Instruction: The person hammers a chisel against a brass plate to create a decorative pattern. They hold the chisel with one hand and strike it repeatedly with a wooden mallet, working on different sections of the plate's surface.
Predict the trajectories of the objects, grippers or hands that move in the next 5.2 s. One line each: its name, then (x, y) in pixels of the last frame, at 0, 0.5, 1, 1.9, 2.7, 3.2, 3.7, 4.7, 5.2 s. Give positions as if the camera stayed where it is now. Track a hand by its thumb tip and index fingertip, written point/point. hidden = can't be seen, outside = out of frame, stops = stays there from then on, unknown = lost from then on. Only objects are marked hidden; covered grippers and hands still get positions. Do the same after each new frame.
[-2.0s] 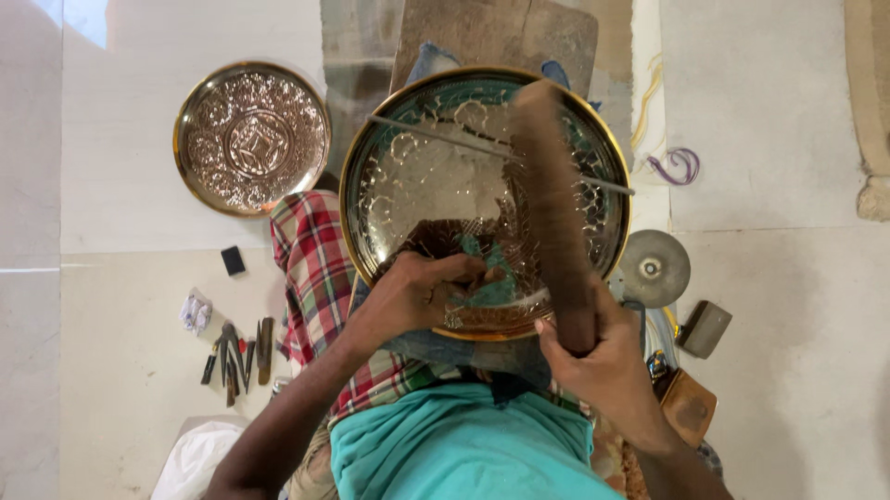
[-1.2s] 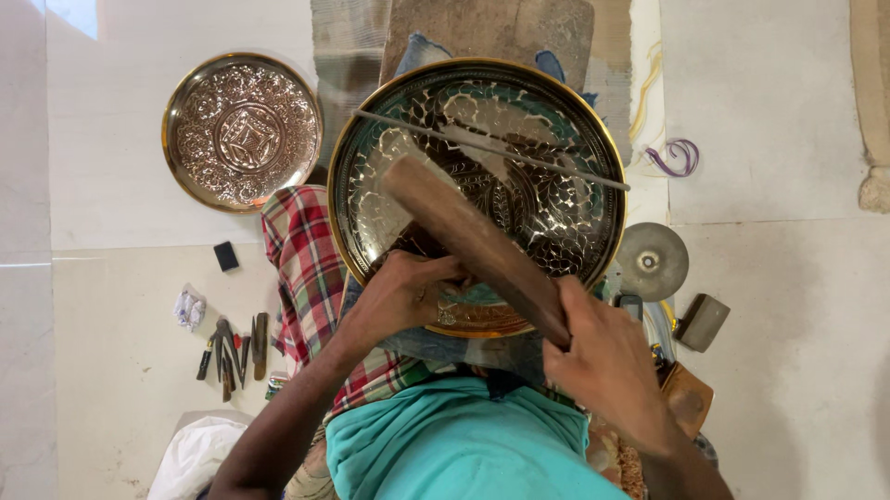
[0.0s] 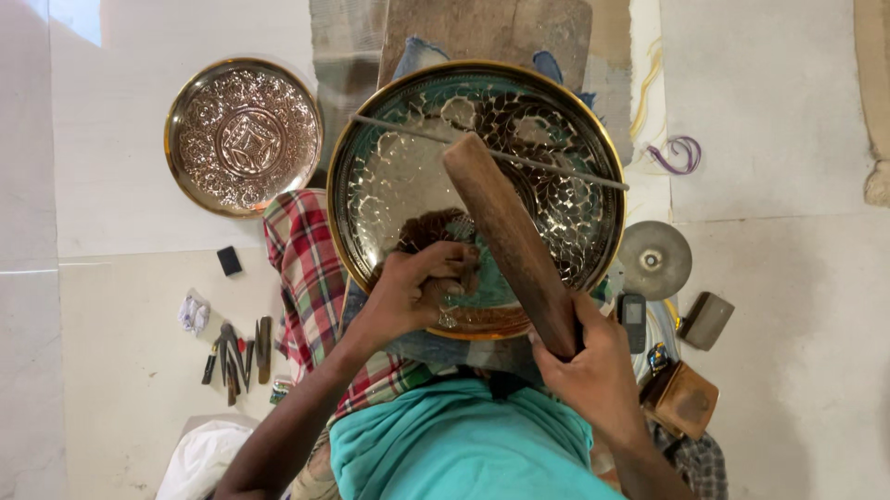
wooden mallet stick: (515, 246) (478, 223) (456, 238) (498, 196) (469, 249) (490, 255) (592, 261) (608, 235) (490, 251)
small metal chisel: (469, 271) (472, 279) (472, 279) (474, 279) hidden hidden (442, 246) (485, 266) (487, 270)
left hand: (442, 288)/(477, 256) (433, 286)/(476, 261) (434, 285)/(472, 273) (436, 287)/(480, 265) (445, 302)/(479, 262) (451, 300)/(479, 260) (439, 259)/(446, 230) (451, 279)/(489, 251) (478, 300)/(489, 261)
right hand: (534, 329)/(553, 304) (534, 309)/(550, 264) (541, 329)/(551, 278) (543, 304)/(557, 270) (548, 332)/(558, 285) (553, 347)/(567, 309) (504, 455)/(506, 387) (560, 375)/(580, 322) (565, 344)/(567, 301)

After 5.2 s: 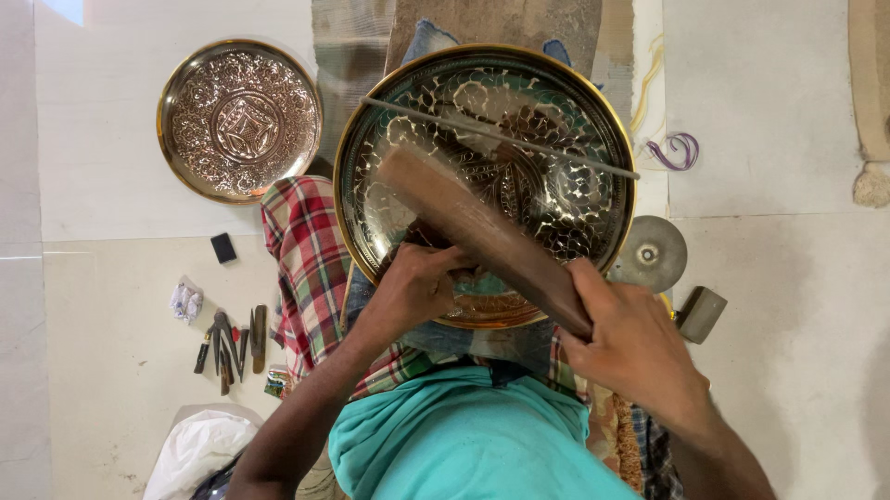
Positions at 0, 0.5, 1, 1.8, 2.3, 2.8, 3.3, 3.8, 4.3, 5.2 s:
wooden mallet stick: (489, 243) (498, 235) (643, 289) (570, 242) (530, 273) (529, 272) (526, 277) (616, 237) (575, 245) (549, 266)
small metal chisel: (487, 262) (488, 266) (490, 270) (498, 283) (491, 289) (493, 289) (492, 294) (493, 287) (498, 289) (499, 293)
left hand: (477, 292)/(489, 253) (453, 271)/(481, 248) (478, 302)/(484, 264) (452, 297)/(491, 274) (448, 296)/(492, 273) (448, 303)/(491, 276) (449, 313)/(492, 282) (445, 298)/(484, 278) (448, 302)/(489, 276) (450, 311)/(492, 282)
right hand: (562, 336)/(565, 293) (557, 333)/(556, 285) (548, 370)/(562, 368) (584, 343)/(604, 315) (579, 361)/(581, 314) (565, 359)/(576, 319) (564, 361)/(576, 333) (570, 341)/(589, 314) (571, 335)/(590, 308) (573, 349)/(587, 323)

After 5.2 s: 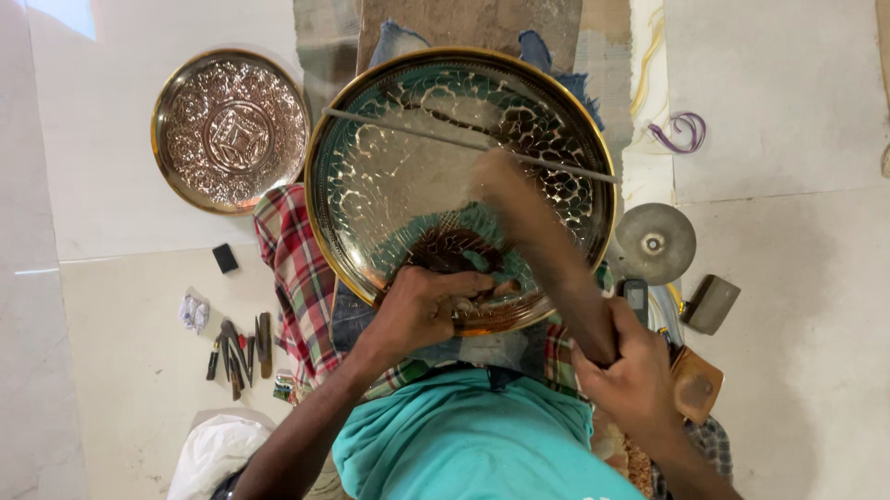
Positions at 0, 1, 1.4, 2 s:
wooden mallet stick: (551, 260) (531, 278) (629, 268) (608, 249)
right hand: (578, 344)/(591, 316) (573, 365)/(589, 316) (571, 351)/(596, 323) (562, 349)/(586, 321)

